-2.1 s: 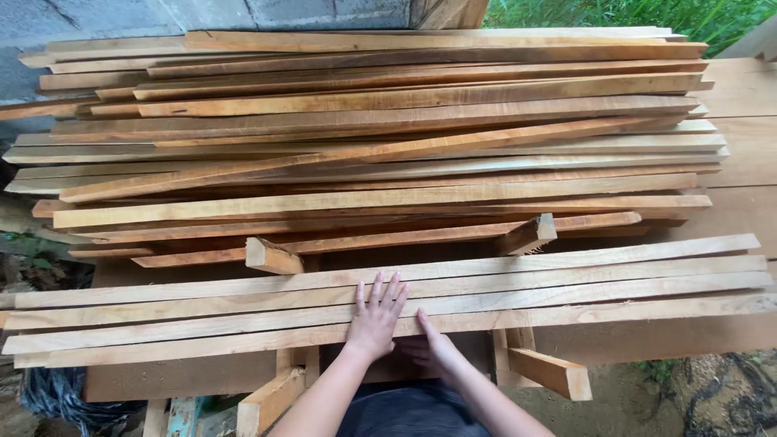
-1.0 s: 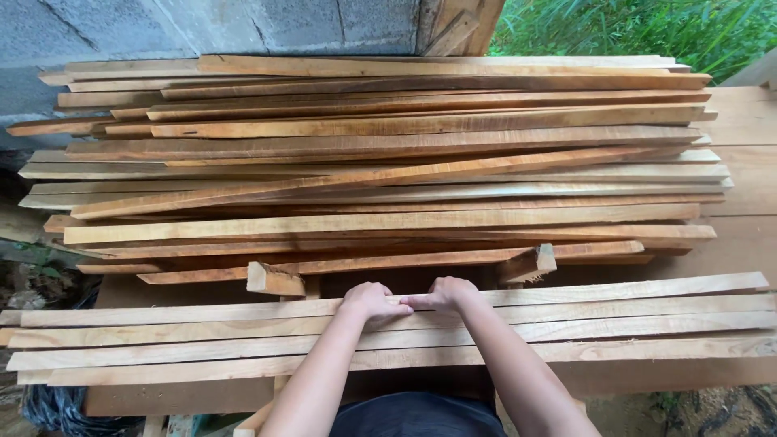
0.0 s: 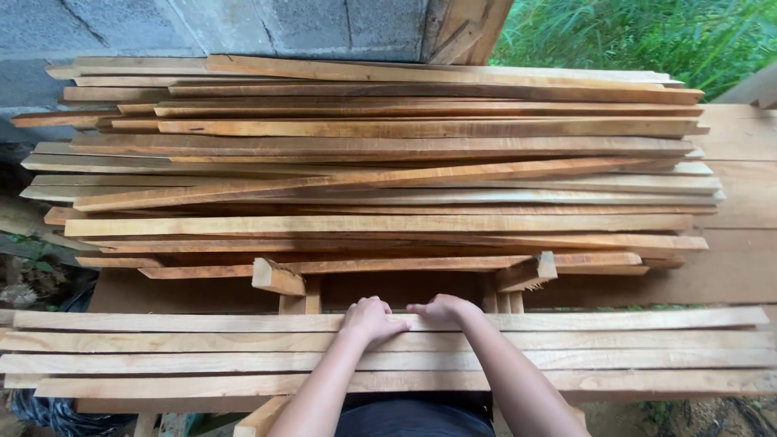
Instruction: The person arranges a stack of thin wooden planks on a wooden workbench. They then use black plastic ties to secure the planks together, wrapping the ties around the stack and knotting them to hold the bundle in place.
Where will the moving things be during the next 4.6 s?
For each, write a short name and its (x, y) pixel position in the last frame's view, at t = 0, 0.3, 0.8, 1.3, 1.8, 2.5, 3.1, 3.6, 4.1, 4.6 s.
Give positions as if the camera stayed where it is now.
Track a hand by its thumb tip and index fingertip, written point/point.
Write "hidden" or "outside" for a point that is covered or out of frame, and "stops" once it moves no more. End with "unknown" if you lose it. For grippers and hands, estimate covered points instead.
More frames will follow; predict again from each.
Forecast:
right hand: (408, 309)/(429, 317) (401, 308)/(423, 316) (399, 308)/(416, 317) (384, 306)/(401, 313) (419, 308)/(435, 310) (393, 308)/(410, 311) (398, 304)/(410, 307) (397, 309)/(406, 310) (397, 313)/(406, 314) (399, 302)/(420, 321)

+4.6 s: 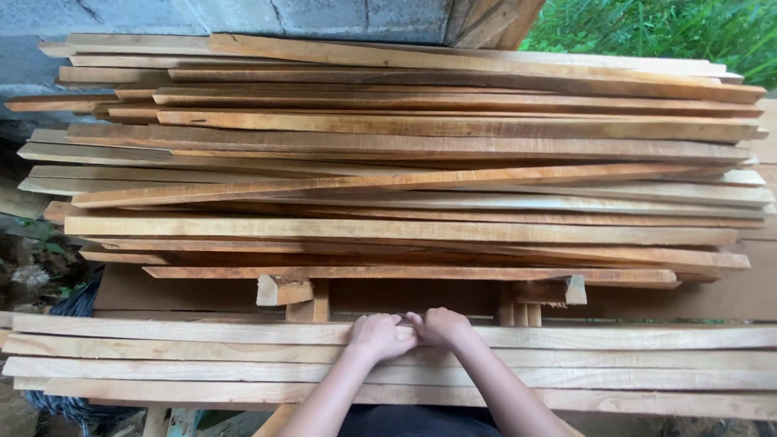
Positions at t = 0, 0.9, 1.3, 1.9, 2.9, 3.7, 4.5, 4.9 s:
left hand: (416, 337)/(393, 332) (399, 315)/(384, 327) (397, 319)/(386, 329) (397, 317)/(386, 331) (385, 395)/(394, 353) (387, 400)/(398, 359) (392, 400)/(399, 358) (383, 398)/(399, 359)
right hand: (410, 316)/(431, 334) (424, 313)/(449, 326) (423, 317)/(444, 328) (416, 323)/(440, 339) (429, 402)/(438, 347) (409, 335)/(438, 347) (411, 330)/(421, 335) (423, 415)/(432, 372)

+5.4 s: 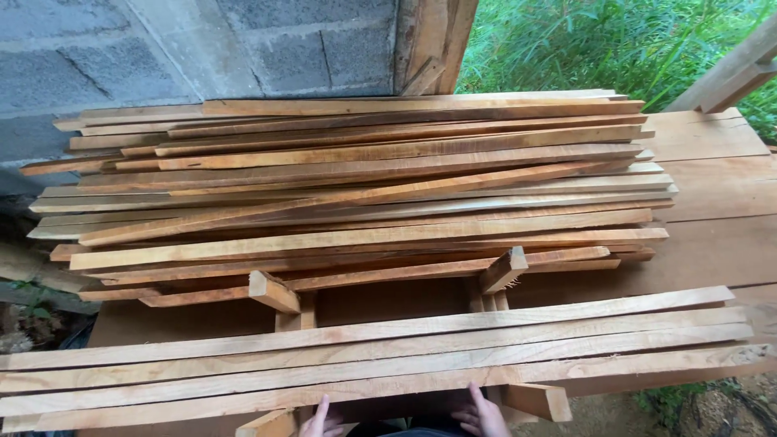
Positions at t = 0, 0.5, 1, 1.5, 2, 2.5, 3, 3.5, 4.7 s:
bundle of pale wooden planks: (391, 358) (391, 364) (391, 344) (393, 343) (392, 351) (390, 347) (385, 341) (385, 341) (394, 354)
left hand: (324, 399)/(337, 405) (319, 374)/(331, 374) (329, 361)/(339, 366) (386, 379)/(370, 317) (380, 370)/(371, 319) (384, 369)/(370, 318) (379, 375)/(372, 352) outside (198, 372)/(228, 368)
right hand: (477, 383)/(465, 393) (468, 363)/(461, 367) (462, 340)/(454, 347) (398, 309)/(415, 292) (376, 306)/(418, 315) (382, 298)/(407, 306) (367, 334)/(365, 301) (235, 388)/(234, 343) (179, 344)/(226, 327)

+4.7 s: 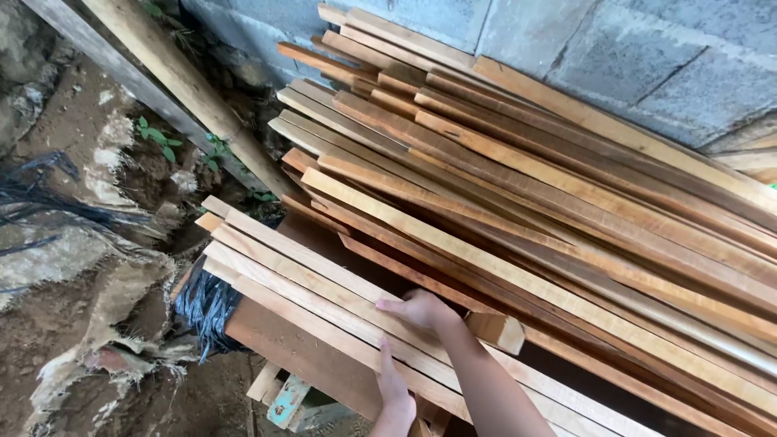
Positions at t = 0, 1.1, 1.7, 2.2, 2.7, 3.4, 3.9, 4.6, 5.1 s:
bundle of pale wooden planks: (516, 407) (517, 391) (503, 404) (539, 400) (545, 412) (556, 419) (573, 415) stops
left hand: (381, 342)/(395, 345) outside/(666, 412) outside outside outside/(604, 421) outside/(603, 416) outside/(572, 397) (417, 394)/(410, 343) (428, 391)/(411, 353)
right hand: (380, 306)/(408, 303) outside outside outside (599, 402)/(623, 428) (589, 390)/(611, 405) (544, 402)/(546, 374) (445, 390)/(493, 347) (448, 389)/(494, 345)

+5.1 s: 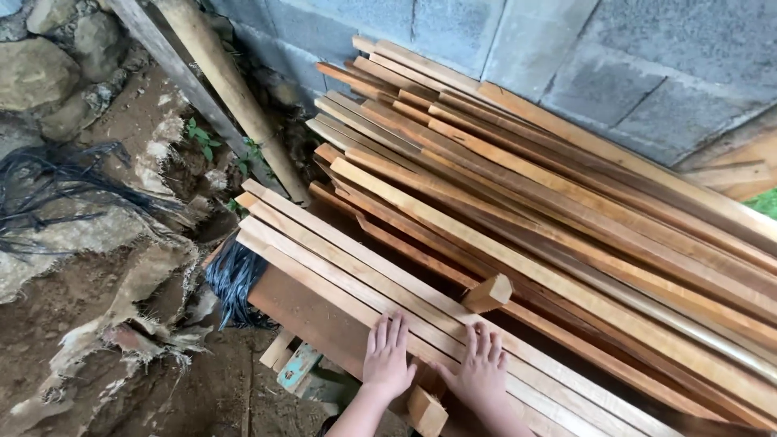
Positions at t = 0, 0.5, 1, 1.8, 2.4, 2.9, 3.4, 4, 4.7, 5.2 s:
bundle of pale wooden planks: (552, 407) (552, 407) (552, 407) (552, 407) (552, 407) (552, 407) (544, 398) (524, 383) (514, 387) (506, 380)
black plastic tie: hidden hidden hidden (273, 281) (362, 303) (428, 284) (416, 283) (412, 275) (403, 281) (416, 272)
left hand: (414, 362)/(401, 318) (371, 345)/(371, 323) (236, 288)/(246, 277) (239, 298)/(246, 285) (289, 327)/(290, 310) (384, 330)/(381, 340) (393, 315)/(388, 341) (397, 316)/(400, 326) (389, 324)/(398, 335) (355, 344)/(389, 335)
right hand: (432, 364)/(474, 327) (415, 326)/(434, 304) (251, 285)/(266, 279) (270, 291)/(273, 293) (353, 303)/(355, 308) (429, 288)/(432, 297) (403, 283)/(428, 301) (398, 277)/(420, 292) (401, 278)/(413, 285) (420, 270)/(420, 289)

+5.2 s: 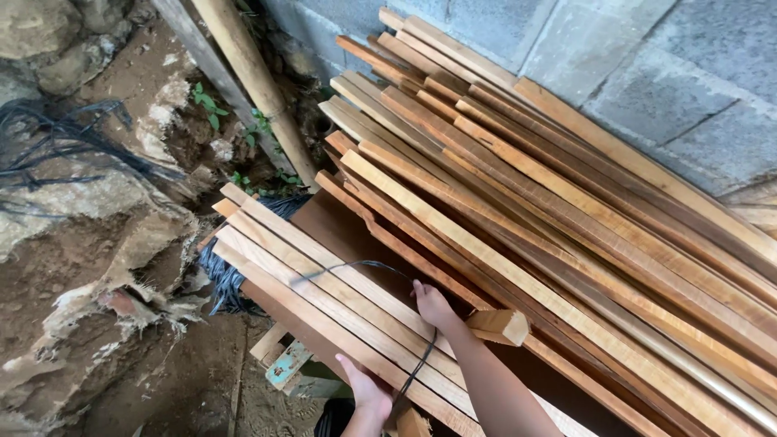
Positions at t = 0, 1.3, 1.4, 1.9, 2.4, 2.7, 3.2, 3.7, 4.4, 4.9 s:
bundle of pale wooden planks: (492, 416) (513, 432) stops
black plastic tie: (413, 282) (432, 335) (437, 345) (434, 333) (414, 346) (393, 315) (386, 325) (411, 298) (420, 314) (417, 306)
left hand: (334, 359)/(373, 348) (362, 367)/(370, 364) (355, 367)/(360, 365) (346, 395)/(337, 379) (363, 385)/(372, 370) (397, 355)/(403, 341) (395, 342)/(401, 333) (409, 360)/(398, 369) (430, 318)/(419, 320) (416, 325)/(411, 306)
right hand: (417, 281)/(414, 300) (409, 305)/(427, 299) (412, 295)/(422, 299) (437, 329)/(425, 311) (422, 316)/(418, 314) (399, 322)/(400, 328) (418, 329)/(409, 303) (415, 311)/(408, 306) (411, 329)/(407, 329) (422, 302)/(418, 310)

